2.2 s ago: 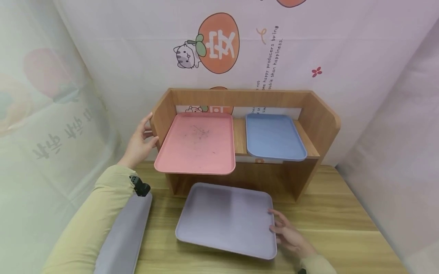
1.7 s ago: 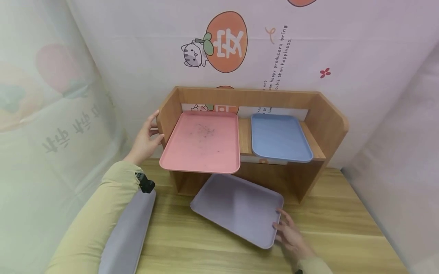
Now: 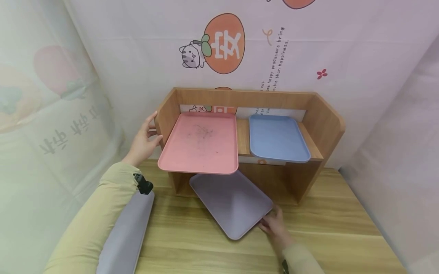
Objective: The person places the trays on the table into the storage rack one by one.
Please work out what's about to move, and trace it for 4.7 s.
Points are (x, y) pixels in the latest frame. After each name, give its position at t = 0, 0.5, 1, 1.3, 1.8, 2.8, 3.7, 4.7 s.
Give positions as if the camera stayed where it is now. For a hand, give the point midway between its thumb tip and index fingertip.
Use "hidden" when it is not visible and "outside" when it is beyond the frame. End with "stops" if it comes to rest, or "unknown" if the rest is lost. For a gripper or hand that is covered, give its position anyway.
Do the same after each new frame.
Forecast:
purple plastic tray: (230, 200) (231, 201) (229, 201) (225, 203) (217, 203) (205, 195) (204, 190) (205, 191)
right hand: (272, 212) (275, 208) (270, 214) (267, 218) (256, 223) (237, 219) (233, 214) (291, 203)

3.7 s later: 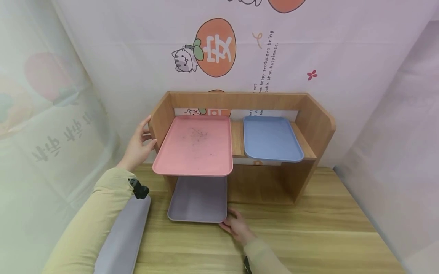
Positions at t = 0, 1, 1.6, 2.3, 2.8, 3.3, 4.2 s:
purple plastic tray: (123, 237) (123, 237) (123, 237) (123, 237) (123, 237) (123, 237) (115, 231)
left hand: (158, 128) (158, 128) (158, 128) (158, 128) (156, 130) (133, 171) (109, 238)
right hand: (230, 215) (286, 202) (336, 150) (332, 123) stops

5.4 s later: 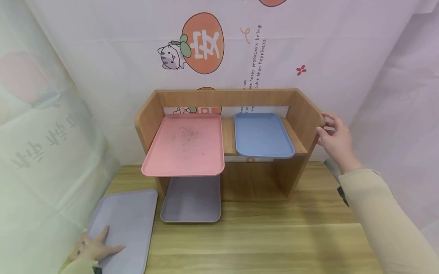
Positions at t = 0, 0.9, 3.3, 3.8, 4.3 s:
purple plastic tray: (122, 231) (129, 228) (125, 229) (132, 231) (140, 233)
left hand: (118, 237) (121, 236) (91, 226) unknown

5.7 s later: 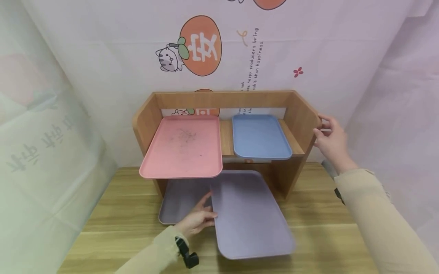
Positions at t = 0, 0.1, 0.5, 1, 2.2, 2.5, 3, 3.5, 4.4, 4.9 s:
purple plastic tray: (250, 213) (254, 214) (258, 214) (261, 215) (261, 208) stops
left hand: (219, 203) (223, 203) (231, 205) (235, 208) (234, 206) (234, 206) (234, 206) (234, 218) (237, 227) (236, 227)

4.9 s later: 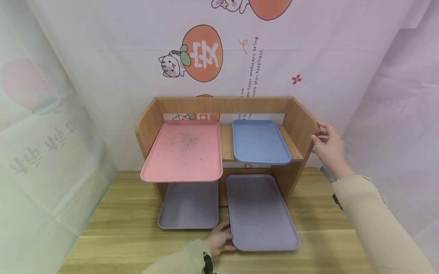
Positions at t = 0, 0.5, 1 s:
purple plastic tray: (261, 211) (259, 203) (257, 199)
left hand: (236, 230) (229, 219) (224, 210)

